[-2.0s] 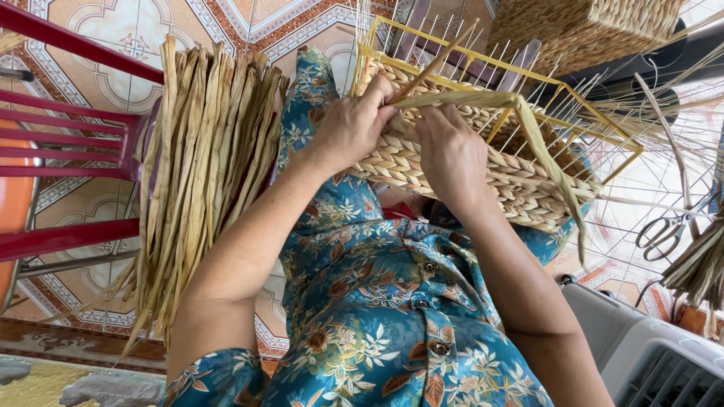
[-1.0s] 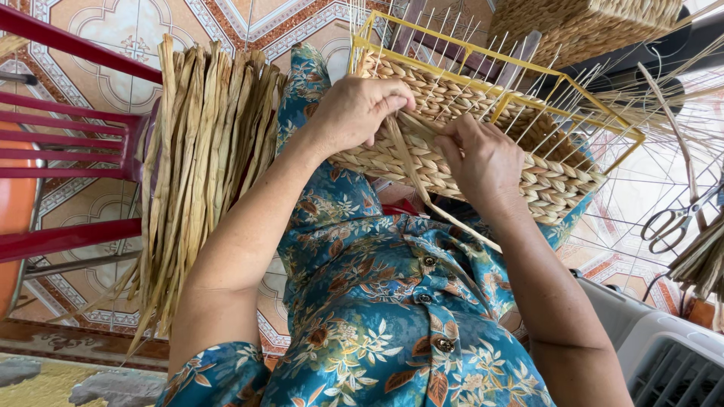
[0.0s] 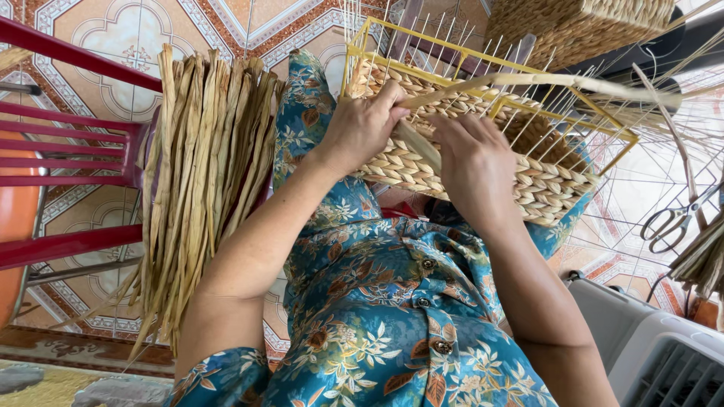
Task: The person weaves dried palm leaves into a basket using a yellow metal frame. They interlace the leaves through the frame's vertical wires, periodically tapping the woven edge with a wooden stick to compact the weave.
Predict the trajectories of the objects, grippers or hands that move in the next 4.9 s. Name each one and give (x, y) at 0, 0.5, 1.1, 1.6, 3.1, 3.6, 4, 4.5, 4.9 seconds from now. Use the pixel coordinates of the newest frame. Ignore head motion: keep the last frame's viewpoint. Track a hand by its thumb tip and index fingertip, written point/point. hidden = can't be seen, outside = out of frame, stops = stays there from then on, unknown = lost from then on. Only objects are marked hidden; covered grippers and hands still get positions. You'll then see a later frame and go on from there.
wide greenish dried leaf strand: (428, 153) (432, 200) (436, 206) (434, 200) (589, 177) (513, 199) (569, 189) (455, 173) (456, 198)
thin tan dried leaf strand: (537, 79) (562, 122) (533, 211) (530, 162) (447, 194) (443, 187) (469, 138) (579, 89) (512, 157)
left hand: (408, 108)/(402, 107) (414, 114)/(415, 116) (414, 104)/(417, 113) (396, 92)/(397, 85) (434, 124)/(438, 123) (425, 112)/(420, 94) (436, 117)/(435, 118) (435, 120)/(433, 117) (443, 118)/(445, 121)
right hand: (442, 127)/(438, 108) (440, 138)/(451, 120) (537, 223)/(541, 215) (523, 181)/(544, 162) (449, 146)/(467, 124) (451, 160)/(464, 151) (476, 143)/(476, 141) (454, 124)/(462, 117) (481, 142)/(493, 129)

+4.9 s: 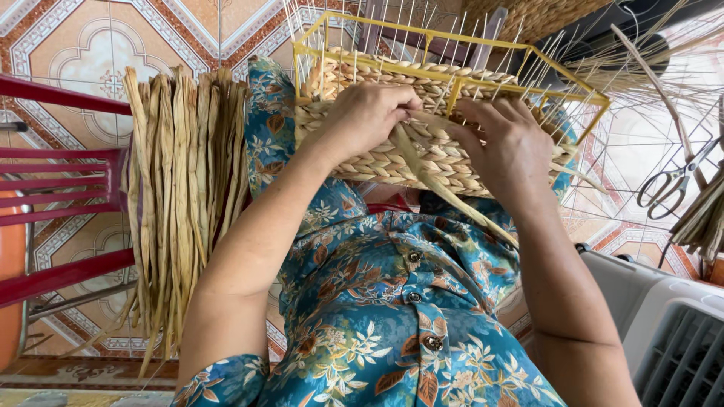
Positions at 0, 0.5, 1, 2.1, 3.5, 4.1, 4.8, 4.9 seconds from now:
wide greenish dried leaf strand: (437, 187) (441, 184) (556, 174) (534, 184) (541, 173) (473, 148) (479, 168) (479, 168)
thin tan dried leaf strand: (486, 138) (484, 135) (434, 120) (455, 215) (465, 46) (480, 88) (547, 115) (568, 143)
left hand: (412, 107)/(415, 109) (393, 87)/(392, 87) (430, 115)/(421, 113) (419, 107)/(433, 104) (434, 125)/(424, 122) (432, 104)/(437, 105) (365, 106)/(371, 100) (380, 123)/(387, 116)
right hand: (451, 126)/(462, 111) (459, 140)/(481, 133) (440, 132)/(444, 116) (441, 127)/(448, 122) (450, 118)/(443, 103) (490, 94)/(487, 81) (552, 153)/(559, 145) (572, 160)/(578, 149)

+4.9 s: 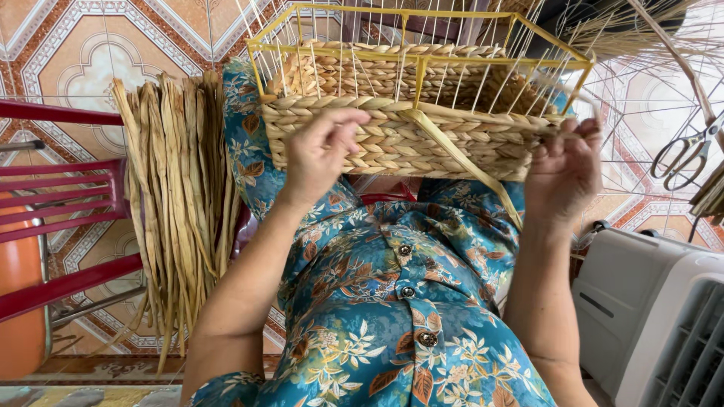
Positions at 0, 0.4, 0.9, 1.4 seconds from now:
wide greenish dried leaf strand: (466, 164) (471, 158) (543, 54) (501, 114)
thin tan dried leaf strand: (560, 124) (574, 146) (608, 73) (460, 149)
left hand: (357, 123)/(364, 114) (402, 122)/(431, 104) (422, 111)/(423, 107) (431, 102)/(434, 106)
right hand: (566, 142)/(572, 129) (487, 161)/(491, 161) (445, 105)/(441, 96) (475, 127)/(490, 105)

